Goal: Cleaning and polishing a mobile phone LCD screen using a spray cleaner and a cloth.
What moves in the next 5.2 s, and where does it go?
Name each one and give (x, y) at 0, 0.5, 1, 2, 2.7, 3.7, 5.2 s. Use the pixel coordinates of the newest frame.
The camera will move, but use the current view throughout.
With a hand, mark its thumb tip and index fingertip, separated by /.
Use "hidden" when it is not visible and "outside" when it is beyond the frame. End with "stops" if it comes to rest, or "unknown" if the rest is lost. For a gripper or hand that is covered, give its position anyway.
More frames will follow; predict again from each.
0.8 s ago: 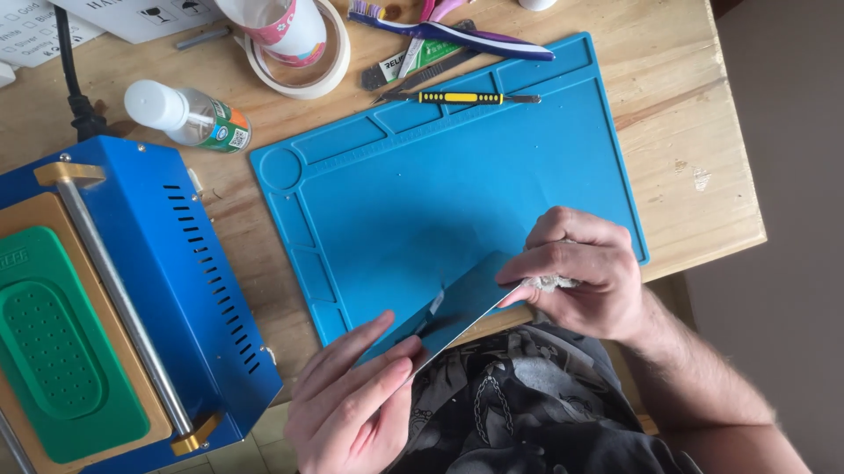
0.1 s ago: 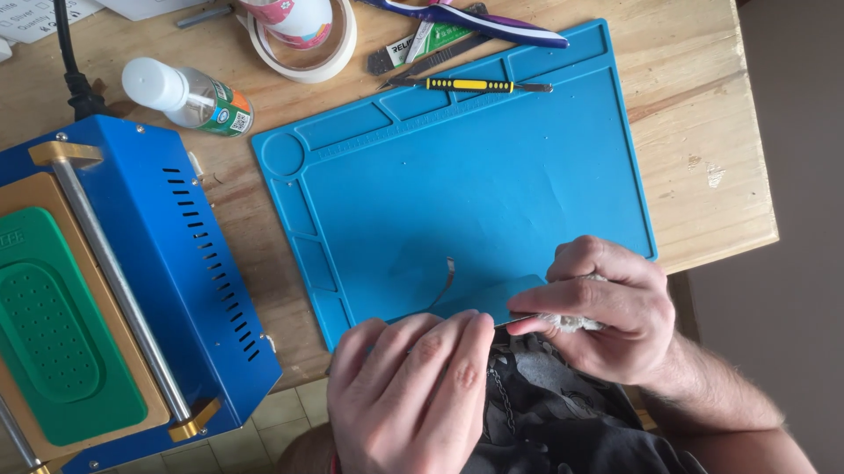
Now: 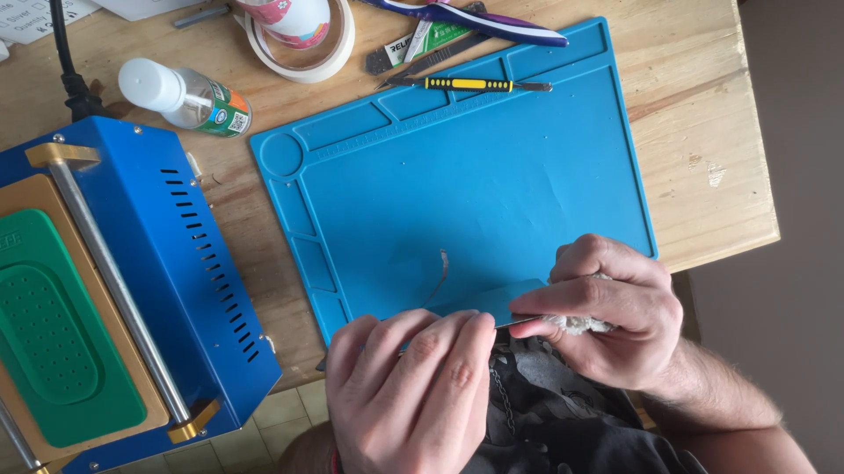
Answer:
phone LCD screen: (442, 323) (403, 313) (414, 281) (440, 293) (467, 324) (503, 307) (494, 360)
gray cleaning cloth: (578, 320) (612, 282) (513, 315) (567, 306) (587, 291) (593, 305) (584, 281)
left hand: (469, 326)/(491, 332) (432, 317)/(451, 333) (361, 284)/(362, 263) (460, 344)/(461, 349) (487, 410)/(495, 400) (402, 350)/(420, 352) (458, 419)/(462, 422)
right hand: (518, 332)/(519, 303) (588, 264)/(576, 258) (458, 313)/(477, 306) (510, 324)/(525, 313) (549, 297)/(557, 311) (554, 270)/(547, 282) (547, 282)/(553, 301)

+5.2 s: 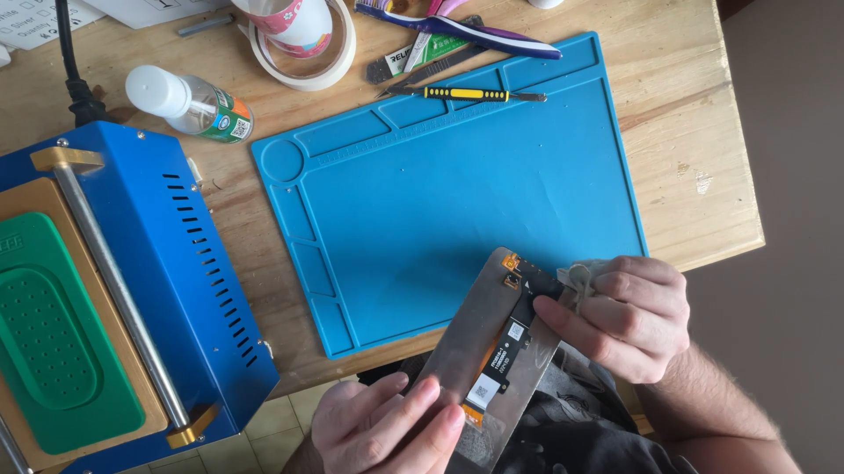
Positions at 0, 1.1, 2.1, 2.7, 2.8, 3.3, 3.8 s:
phone LCD screen: (493, 362) (416, 275) (458, 289) (410, 280) (409, 275) (468, 298) (340, 261)
gray cleaning cloth: (580, 283) (556, 227) (545, 312) (549, 284) (441, 323) (460, 240) (416, 289)
left hand: (459, 421)/(462, 424) (428, 251)/(403, 291) (373, 284)/(475, 255) (329, 246)/(378, 176) (329, 245)/(376, 172) (429, 287)/(433, 241) (270, 298)/(312, 193)
right hand: (544, 285)/(550, 304) (531, 199)/(506, 200) (502, 319)/(500, 339) (576, 331)/(558, 271) (502, 364)/(477, 323) (459, 169)/(434, 170) (422, 340)/(401, 329)

